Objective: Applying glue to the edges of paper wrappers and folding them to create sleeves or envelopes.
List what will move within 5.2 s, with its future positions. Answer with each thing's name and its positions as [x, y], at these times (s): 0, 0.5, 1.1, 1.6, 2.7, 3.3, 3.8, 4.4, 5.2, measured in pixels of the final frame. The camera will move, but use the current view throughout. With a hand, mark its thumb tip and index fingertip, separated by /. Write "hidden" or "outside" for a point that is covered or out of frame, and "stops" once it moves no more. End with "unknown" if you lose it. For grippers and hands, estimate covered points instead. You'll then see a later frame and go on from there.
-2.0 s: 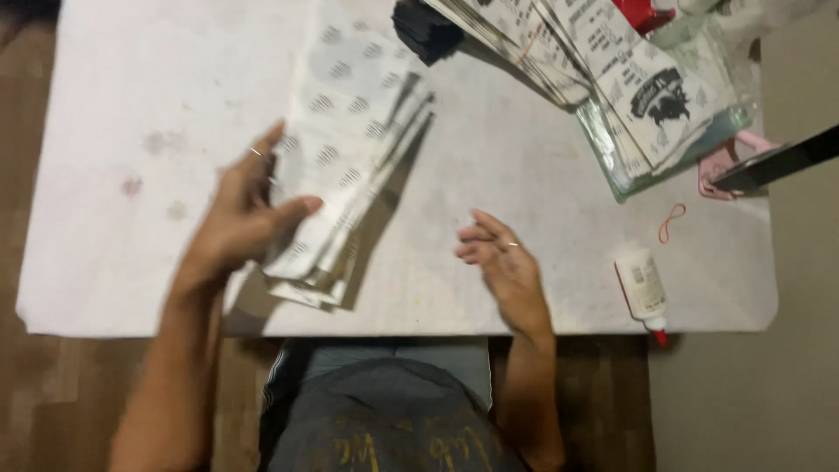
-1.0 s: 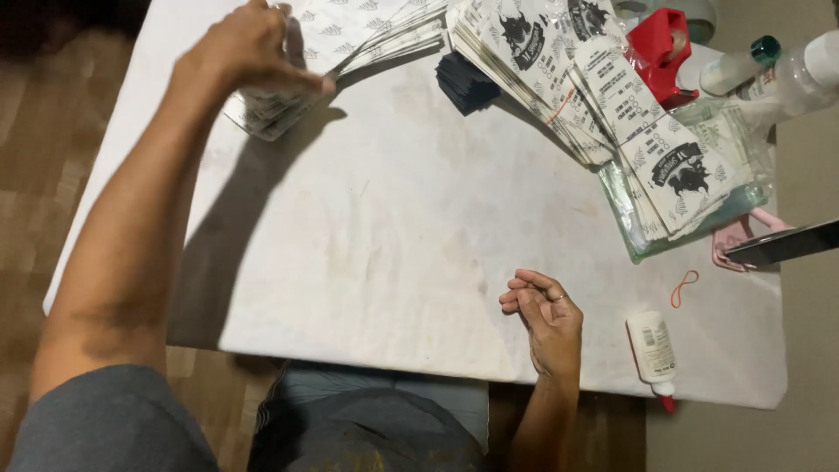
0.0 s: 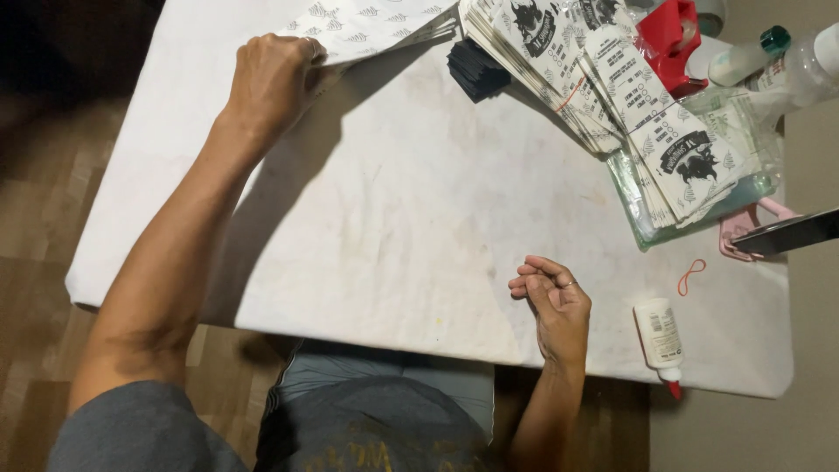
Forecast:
stack of printed paper wrappers: [351, 35] [350, 36] [295, 102] stops
white patterned paper wrapper: hidden hidden [426, 214] [478, 238] [543, 247] [555, 249] [556, 250] [554, 252] [578, 262]
white patterned paper wrapper: hidden hidden hidden [442, 228] [487, 238] [495, 235] stops
left hand: [302, 71]/[295, 76] [283, 76]/[303, 83] [432, 301]/[439, 289] [464, 340]/[464, 336] [529, 370]/[530, 355] [550, 361]/[551, 355] [551, 355]/[542, 356] [539, 351]/[546, 350] [522, 361]/[523, 346]
right hand: [530, 277]/[529, 261] [531, 278]/[531, 262] [471, 294]/[468, 282] [493, 315]/[506, 305] [570, 326]/[569, 329] [556, 358]/[561, 354] [556, 351]/[561, 354] [573, 348]/[576, 343] [588, 341]/[595, 343]

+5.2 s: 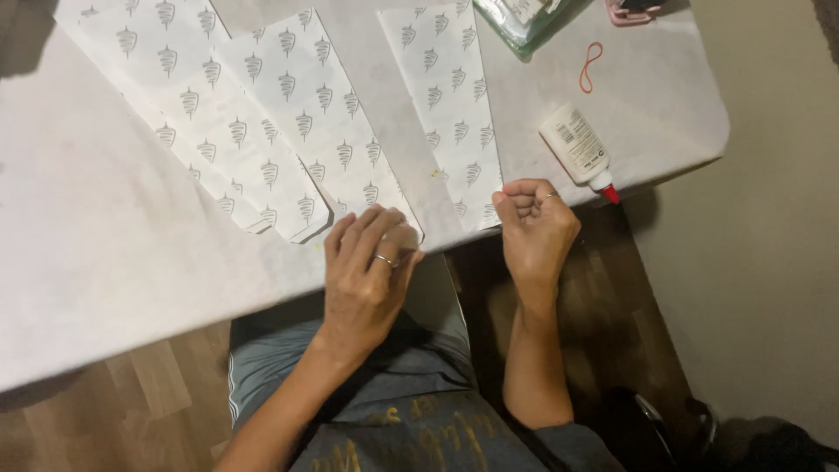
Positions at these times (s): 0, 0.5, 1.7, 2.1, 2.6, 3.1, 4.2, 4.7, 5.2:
white patterned paper wrapper: [319, 123] [319, 127] [392, 122] [392, 118] [390, 117] [384, 117] [402, 122] stops
white patterned paper wrapper: [223, 115] [223, 115] [223, 115] [223, 115] [223, 115] [223, 115] [335, 127] stops
left hand: [424, 249]/[412, 232] [409, 251]/[401, 235] [433, 242]/[429, 239] [432, 234]/[427, 233] [429, 228]/[420, 235] [410, 235]/[417, 228] [380, 245]/[384, 233] [384, 247]/[383, 238] [371, 247]/[368, 253]
right hand: [498, 194]/[505, 193] [501, 201]/[505, 200] [456, 206]/[462, 209] [441, 237]/[442, 232] [439, 225]/[442, 230] [443, 226]/[441, 224] [449, 224]/[443, 222] [394, 248]/[387, 240] [390, 241]/[391, 244]

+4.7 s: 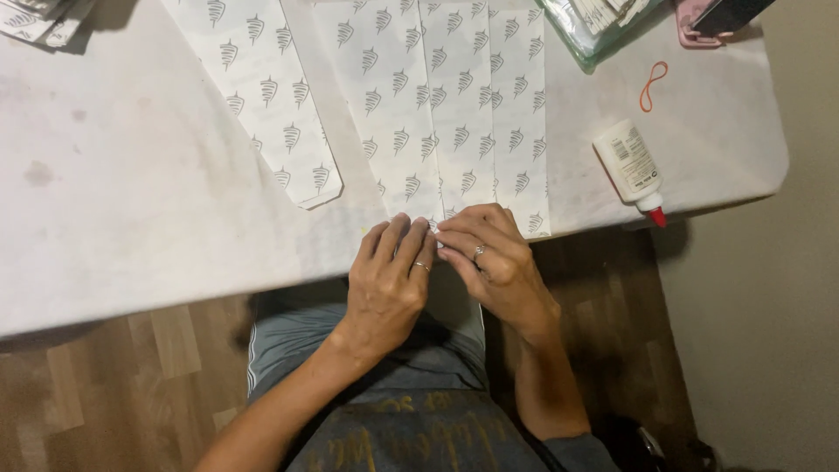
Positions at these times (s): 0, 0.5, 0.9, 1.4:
left hand: [430, 243]/[431, 233] [418, 241]/[414, 246] [412, 240]/[416, 243] [353, 201]/[337, 184]

